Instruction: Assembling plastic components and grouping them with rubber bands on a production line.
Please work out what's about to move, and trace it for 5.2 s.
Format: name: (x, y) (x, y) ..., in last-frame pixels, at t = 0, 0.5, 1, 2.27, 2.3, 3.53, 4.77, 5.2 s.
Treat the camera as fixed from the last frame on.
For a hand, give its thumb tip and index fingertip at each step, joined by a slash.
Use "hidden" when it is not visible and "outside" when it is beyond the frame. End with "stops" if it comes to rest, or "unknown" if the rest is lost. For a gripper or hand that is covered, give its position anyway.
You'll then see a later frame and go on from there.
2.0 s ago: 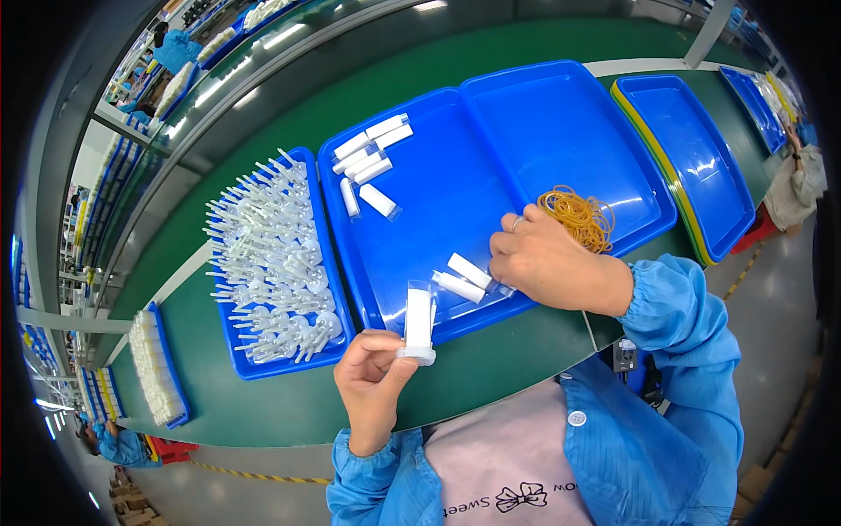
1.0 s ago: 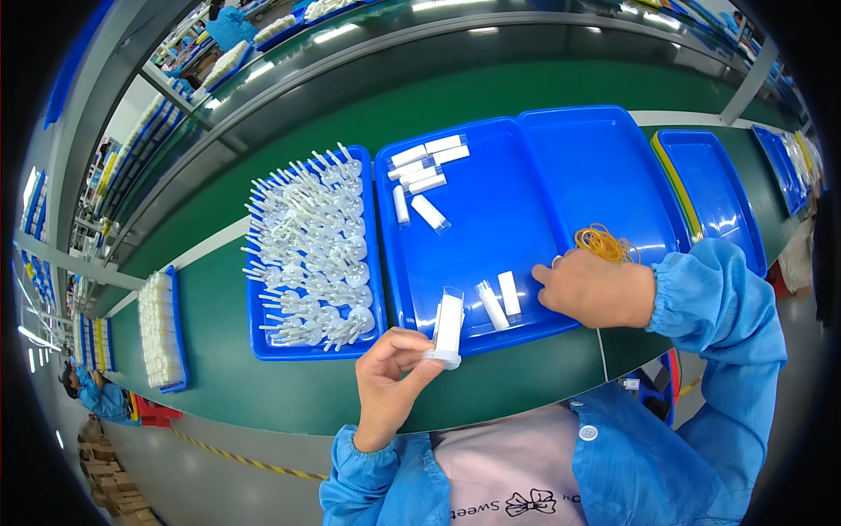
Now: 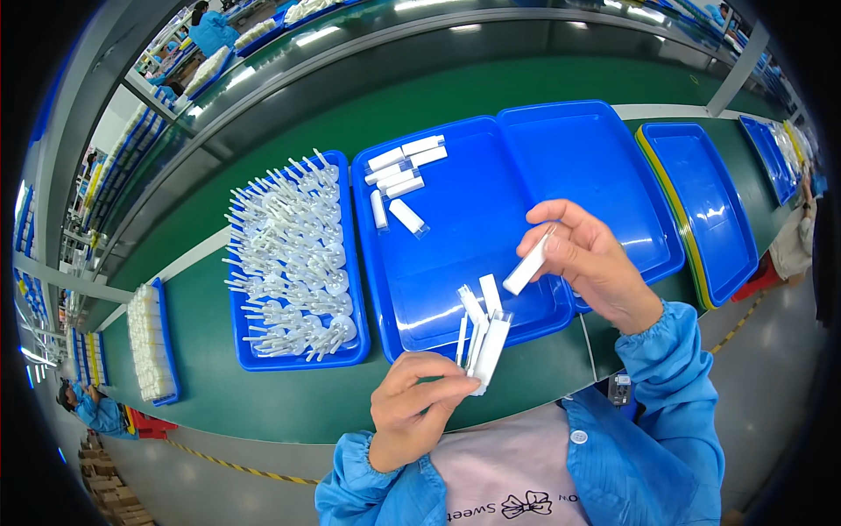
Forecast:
white pronged plastic base assembly: (482, 359) (501, 367) (500, 368) (475, 389) (471, 376) (408, 369) (478, 372) (436, 353)
white tube in clear sleeve: (527, 267) (529, 288) (524, 304) (478, 383) (476, 370) hidden hidden hidden
white tube in clear sleeve: hidden hidden hidden hidden hidden (522, 277) (488, 367) (445, 348)
white tube in clear sleeve: (491, 296) (491, 296) (491, 296) (491, 296) (491, 296) (491, 296) (491, 296) (476, 319)
left hand: (468, 390)/(472, 378) (471, 389)/(476, 372) (481, 396)/(484, 385) (463, 413)/(455, 392) (457, 403)/(448, 383) (405, 397)/(398, 386) (467, 400)/(476, 386) (430, 382)/(429, 370)
right hand: (549, 240)/(528, 217) (556, 270)/(522, 218) (543, 298)/(516, 271) (494, 375)/(458, 341) (480, 349)/(448, 310) (521, 288)/(506, 262) (495, 335)/(483, 325) (469, 304)/(477, 287)

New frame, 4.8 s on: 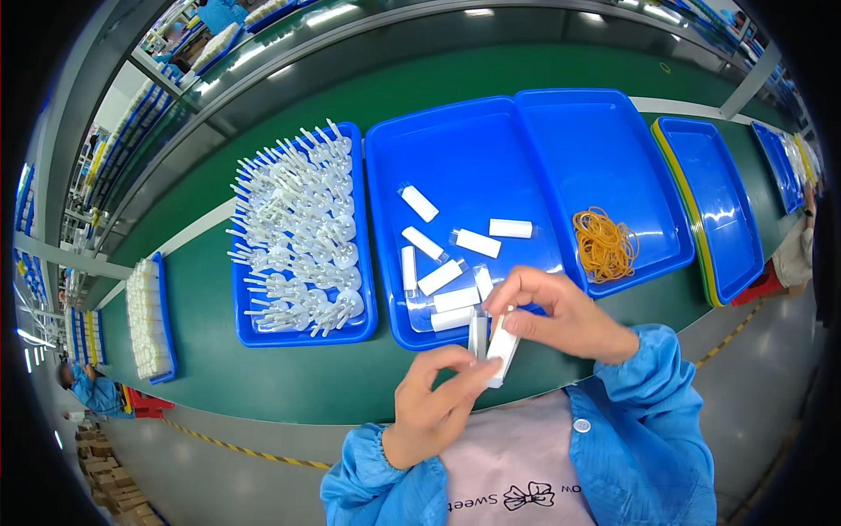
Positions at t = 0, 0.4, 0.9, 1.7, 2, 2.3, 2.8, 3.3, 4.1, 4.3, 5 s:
white pronged plastic base assembly: (491, 352) (448, 331) (493, 353) (499, 363) (499, 365) (505, 379) (460, 367) (475, 361) (454, 352) (453, 348) (432, 344)
white tube in clear sleeve: (502, 347) (457, 326) hidden hidden hidden hidden hidden hidden hidden hidden hidden
white tube in clear sleeve: (484, 283) (488, 299) (503, 287) (513, 323) (506, 359) hidden hidden hidden hidden hidden hidden
yellow rubber band: hidden hidden hidden hidden hidden hidden hidden (589, 190) (503, 301) (471, 329) (478, 371)
left hand: (477, 381)/(488, 367) (440, 362)/(439, 349) (465, 393)/(490, 379) (475, 405)/(502, 388) (479, 408)/(494, 395) (509, 413)/(486, 328) (454, 355)/(490, 348) (511, 372)/(483, 303) (504, 368)/(474, 301) (507, 371)/(487, 332) (479, 382)/(456, 349)
right hand: (511, 313)/(498, 304) (482, 283)/(490, 266) (515, 245)/(507, 248) (510, 287)/(507, 287) (502, 329)/(497, 319) (503, 364)/(494, 349) (608, 213)/(611, 210) (595, 202)/(599, 202) (519, 298)/(520, 297) (502, 325)/(502, 322) (509, 405)/(515, 396)

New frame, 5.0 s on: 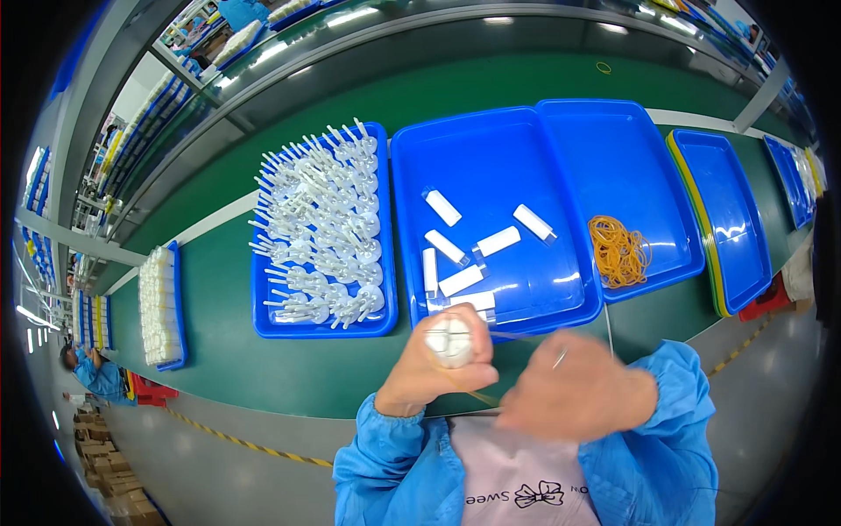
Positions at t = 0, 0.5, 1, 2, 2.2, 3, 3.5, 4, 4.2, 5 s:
white pronged plastic base assembly: (449, 342) (457, 353) (485, 358) (490, 400) (522, 387) (731, 145) stops
white pronged plastic base assembly: hidden hidden hidden hidden hidden (363, 310) (348, 303) (336, 315) (353, 340) (494, 368)
white tube in clear sleeve: (534, 222) (534, 222) (534, 222) (534, 222) (534, 222) (534, 222) (534, 222) (525, 219) (527, 234) (534, 317)
yellow rubber band: (494, 368) (520, 367) (515, 367) hidden hidden hidden hidden hidden hidden hidden
left hand: (495, 379)/(474, 346) (418, 310)/(465, 341) (438, 333)/(490, 303) (471, 304)/(514, 288) (490, 317)/(522, 290) (364, 318)/(357, 309) (367, 321)/(339, 303) (342, 337)/(326, 321) (367, 365)/(353, 352) (477, 387)/(484, 371)
right hand: (522, 403)/(529, 394) (598, 361)/(565, 357) (543, 364)/(520, 302) (495, 408)/(500, 394) (552, 361)/(557, 353) (720, 141)/(733, 133) (735, 135)/(748, 131) (545, 227)/(522, 201) (540, 230)/(519, 210) (533, 316)/(526, 312)

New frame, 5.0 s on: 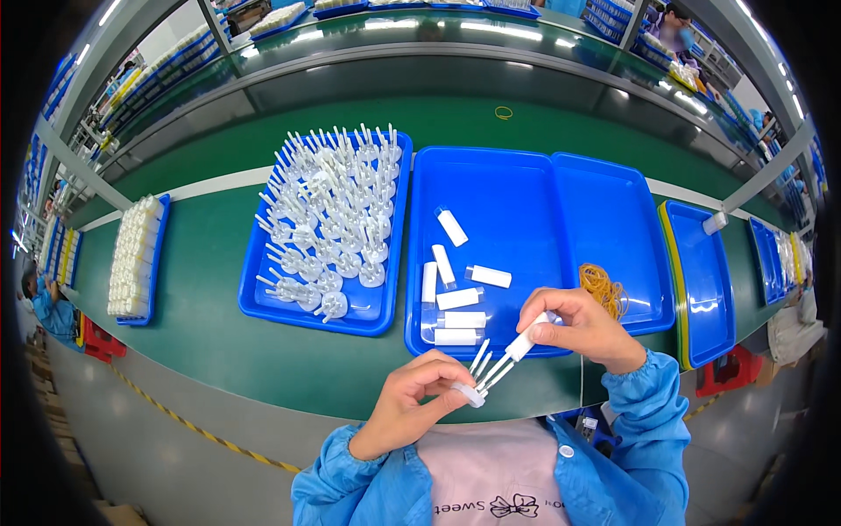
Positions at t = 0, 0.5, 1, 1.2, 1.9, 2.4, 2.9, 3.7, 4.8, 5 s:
white pronged plastic base assembly: (482, 380) (478, 368) (446, 346) (459, 341) (453, 341) (423, 322) (443, 323) (387, 306) (450, 326) (456, 327)
white tube in clear sleeve: (528, 338) (486, 359) (454, 338) (467, 336) hidden hidden hidden hidden hidden hidden
white tube in clear sleeve: (490, 276) (490, 276) (487, 266) (484, 273) (458, 338) hidden hidden hidden hidden hidden
white tube in clear sleeve: (452, 227) (452, 227) (452, 227) (452, 227) (452, 227) (452, 242) (451, 260) (391, 301) hidden hidden
white tube in clear sleeve: (443, 264) (443, 264) (443, 264) (443, 264) (443, 264) (443, 264) (443, 264) (443, 258) (450, 303) (455, 319)
left hand: (464, 396)/(473, 381) (463, 386)/(460, 371) (430, 370)/(431, 358) (439, 367)/(446, 352) (435, 358)/(428, 340) (412, 348)/(411, 335) (428, 348)/(433, 337) (385, 334)/(376, 322) (441, 364)/(450, 347) (446, 361)/(392, 308)
right hand: (528, 336)/(520, 333) (495, 355)/(483, 333) (492, 250)/(487, 237) (494, 243)/(487, 238) (462, 310)/(451, 298) (447, 220)/(439, 204) (457, 236)/(447, 232) (462, 277)/(447, 270) (448, 289)/(441, 272) (451, 315)/(444, 292)

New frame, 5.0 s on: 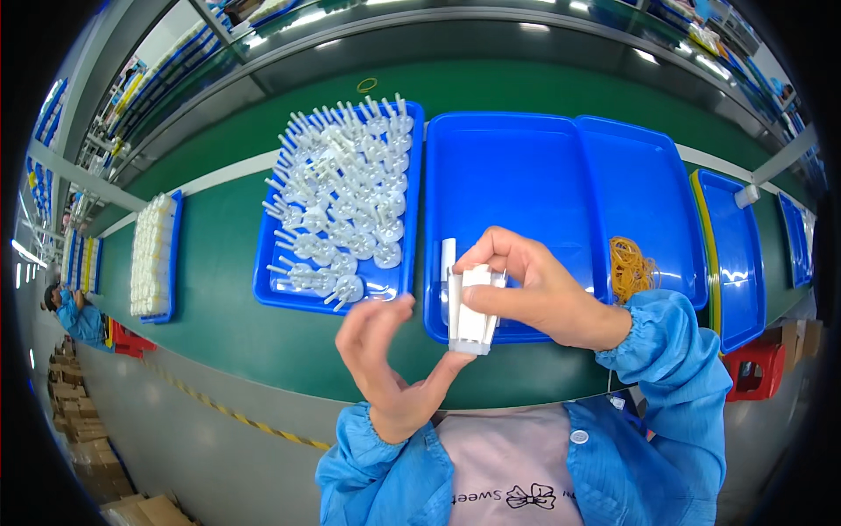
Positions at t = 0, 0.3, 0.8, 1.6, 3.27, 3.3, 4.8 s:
white pronged plastic base assembly: (474, 313) (506, 335) (487, 331) (496, 269) (669, 258) (697, 229) (742, 199)
white pronged plastic base assembly: (347, 291) (347, 291) (347, 291) (347, 291) (347, 291) (347, 291) (318, 291)
yellow rubber band: hidden hidden (635, 227) (543, 277) hidden hidden hidden
left hand: (466, 348)/(402, 297) (509, 370)/(524, 294) (522, 352)/(516, 304) (537, 298)/(529, 222) (548, 342)/(527, 255) (534, 337)/(513, 255) (318, 297)/(306, 273)
right hand: (469, 300)/(461, 274) (549, 296)/(538, 254) (646, 226)/(650, 226) (583, 316)/(590, 305) (630, 285)/(638, 256) (664, 252)/(671, 224) (513, 253)/(501, 247)

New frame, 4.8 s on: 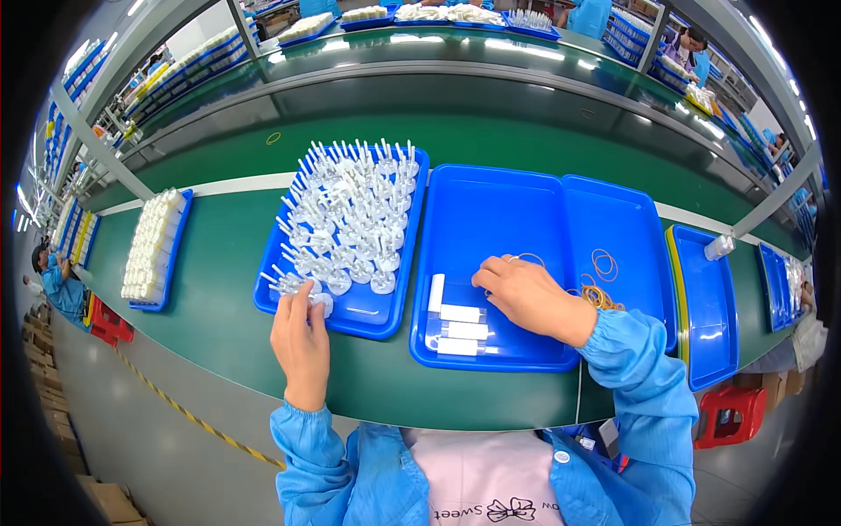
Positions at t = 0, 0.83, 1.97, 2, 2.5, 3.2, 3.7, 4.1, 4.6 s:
white pronged plastic base assembly: (318, 304) (323, 334) (461, 368) (463, 368) (468, 355) (481, 351) (491, 359) (490, 364) (488, 369)
white tube in clear sleeve: (436, 293) (450, 272) (500, 329) (499, 329) (488, 348) (492, 349) (500, 359) (500, 368) hidden
white tube in clear sleeve: (490, 312) (490, 312) hidden hidden hidden (531, 290) (519, 314) (519, 330) (502, 364)
left hand: (316, 310)/(310, 286) (336, 354)/(325, 342) (451, 384)/(452, 369) (452, 384)/(452, 368) (460, 374)/(453, 358) (461, 377)/(467, 368) (472, 385)/(485, 376) (467, 396)/(489, 386) (460, 406)/(485, 392)
right hand: (496, 293)/(486, 287) (463, 274)/(452, 252) (507, 308)/(502, 314) (506, 310)/(501, 315) (494, 343)/(487, 332) (541, 284)/(529, 288) (523, 303)/(517, 308) (520, 323)/(518, 324) (505, 353)/(500, 356)

